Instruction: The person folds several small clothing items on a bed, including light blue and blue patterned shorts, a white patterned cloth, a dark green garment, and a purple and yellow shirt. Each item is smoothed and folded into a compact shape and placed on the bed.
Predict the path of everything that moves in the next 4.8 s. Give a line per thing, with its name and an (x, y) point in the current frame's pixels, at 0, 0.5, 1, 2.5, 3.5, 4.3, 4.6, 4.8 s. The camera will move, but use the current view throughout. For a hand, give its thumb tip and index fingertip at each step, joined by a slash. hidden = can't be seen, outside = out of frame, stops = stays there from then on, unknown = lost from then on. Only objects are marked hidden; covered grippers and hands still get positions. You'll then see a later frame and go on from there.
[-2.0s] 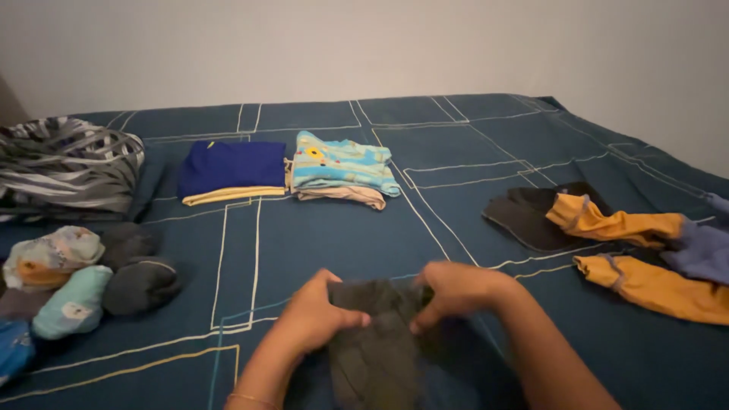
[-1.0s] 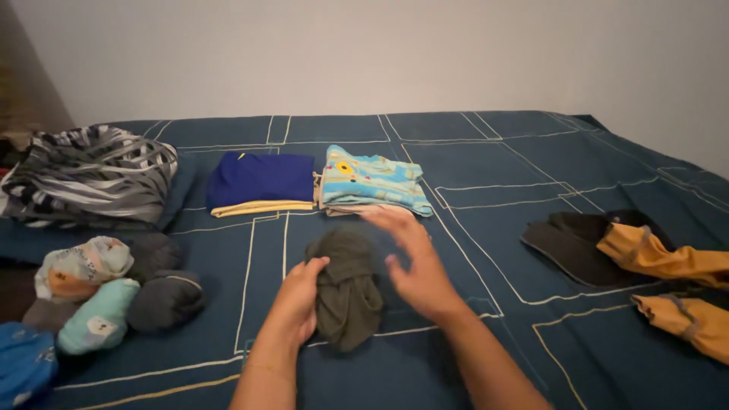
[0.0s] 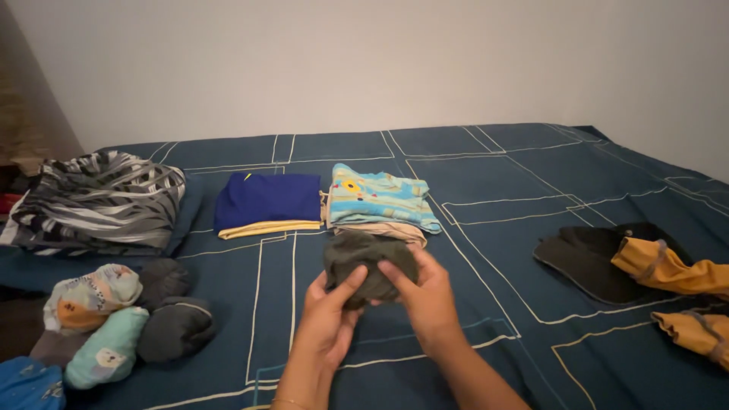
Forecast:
dark green garment: (369, 266) (369, 258) (376, 264) (407, 287) (402, 297) (375, 292) (340, 284) (370, 293)
left hand: (362, 271)/(356, 257) (377, 270)/(347, 269) (361, 278)/(357, 271) (375, 274)/(384, 280) (421, 285)/(389, 269) (342, 254)/(353, 248) (314, 247)/(314, 245) (329, 250)/(342, 250)
right hand: (381, 264)/(385, 252) (390, 275)/(382, 250) (383, 286)/(377, 249) (393, 274)/(383, 275) (430, 237)/(423, 272) (384, 251)/(366, 278) (447, 235)/(458, 253) (404, 246)/(385, 267)

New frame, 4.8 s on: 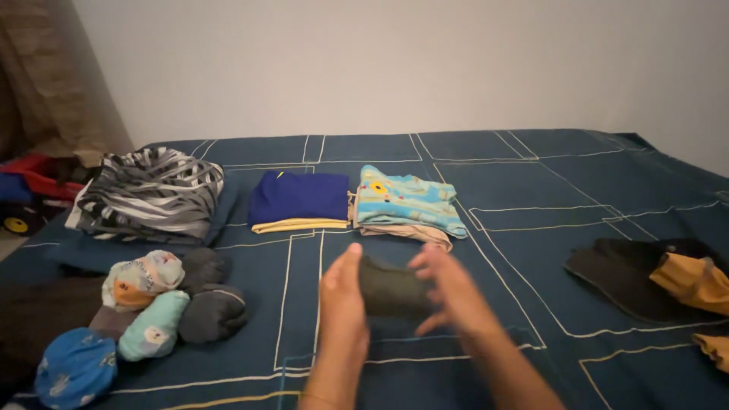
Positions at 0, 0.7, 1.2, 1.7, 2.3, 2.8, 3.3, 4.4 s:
dark green garment: (394, 292) (398, 276) (243, 271) hidden hidden hidden (228, 281) (228, 281)
purple and yellow shirt: (697, 288) (697, 288) (697, 288) (697, 288) outside hidden outside hidden
left hand: (355, 247)/(367, 248) (399, 253)/(392, 263) (237, 287)/(258, 305) (452, 269)/(452, 265) outside (419, 105)/(433, 82) (331, 308)/(325, 304) (416, 318)/(448, 266)
right hand: (430, 248)/(409, 267) (405, 271)/(421, 240) (264, 268)/(268, 260) (503, 244)/(505, 231) outside outside (453, 359)/(474, 310) (459, 267)/(437, 266)

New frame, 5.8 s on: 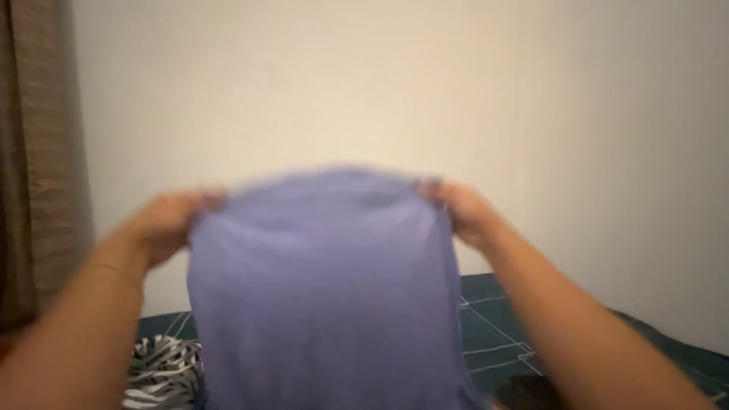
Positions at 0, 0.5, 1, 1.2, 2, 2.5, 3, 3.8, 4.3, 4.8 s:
purple and yellow shirt: (328, 302) (340, 370) (339, 379) (350, 343) (381, 281) (396, 314) (378, 364) outside outside outside
left hand: (223, 198)/(229, 209) (344, 264)/(333, 266) (329, 270)/(306, 241) (344, 261)/(321, 236) (367, 346)/(344, 340) outside/(231, 402) (148, 321)/(143, 322) outside outside outside
right hand: (421, 188)/(415, 193) (340, 274)/(351, 256) (337, 257)/(344, 247) (344, 200)/(346, 189) (382, 125)/(389, 113) (507, 167)/(522, 161) (507, 258)/(518, 260) outside outside (374, 393)/(372, 372)

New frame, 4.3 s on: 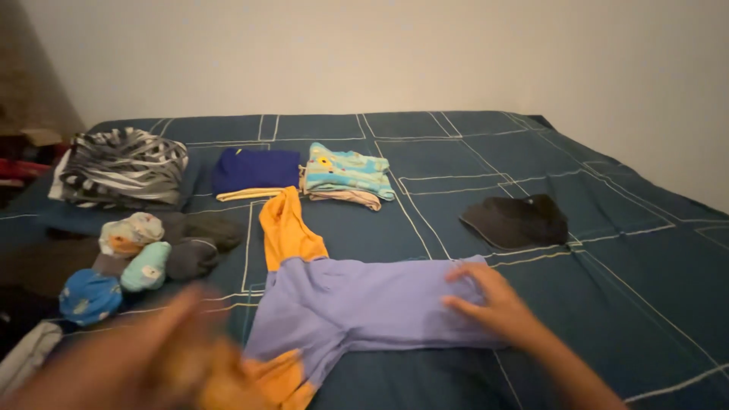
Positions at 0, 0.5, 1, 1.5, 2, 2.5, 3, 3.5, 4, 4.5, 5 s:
purple and yellow shirt: (353, 305) (358, 298) (361, 292) (363, 271) (347, 269) (344, 289) (344, 295) (345, 302) (383, 292) stops
left hand: (257, 335)/(275, 314) (323, 264)/(296, 241) (322, 245)/(317, 242) (336, 196)/(338, 168) (316, 180)/(333, 156) (316, 178)/(319, 171) (309, 158)/(318, 150) (306, 148)/(315, 133) (285, 301)/(289, 292) (355, 292)/(352, 259) (344, 306)/(345, 287)
right hand: (447, 305)/(443, 282) (353, 195)/(353, 179) (348, 257)/(332, 207) (382, 209)/(392, 180) (348, 189)/(346, 156) (327, 190)/(333, 176) (330, 171)/(333, 154) (333, 163)/(329, 154) (428, 202)/(410, 181) (398, 286)/(395, 262) (257, 253)/(291, 248)

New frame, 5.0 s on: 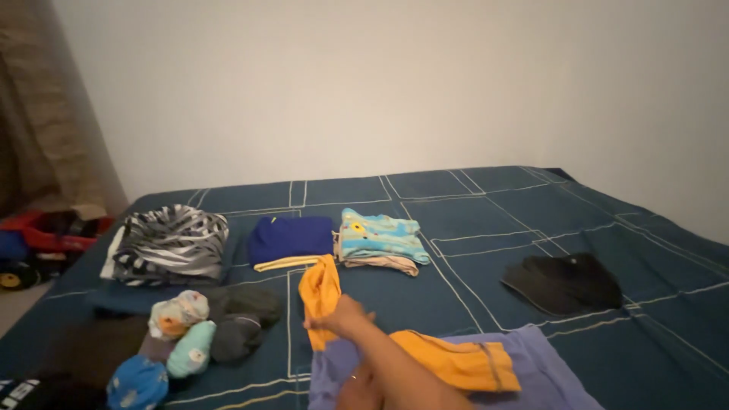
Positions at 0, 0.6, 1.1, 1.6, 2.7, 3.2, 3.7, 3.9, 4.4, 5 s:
purple and yellow shirt: (433, 364) (448, 374) (462, 373) (469, 374) (426, 347) (407, 378) (398, 380) (397, 379) (397, 377) (407, 383)
left hand: (393, 381)/(392, 359) (388, 402)/(394, 369) (387, 356)/(367, 341) (367, 369)/(368, 356) (395, 316)/(385, 312) (388, 364)/(359, 369) (357, 330)/(357, 356) (345, 336)/(347, 361) (330, 333)/(341, 339) (374, 329)/(361, 312)
right hand: (303, 325)/(333, 317) (500, 328)/(493, 330) (499, 353)/(481, 343) (521, 314)/(524, 315) (411, 352)/(405, 343) (439, 355)/(448, 366) (430, 322)/(428, 337) (424, 311)/(431, 327) (430, 309)/(417, 316) (413, 328)/(418, 305)

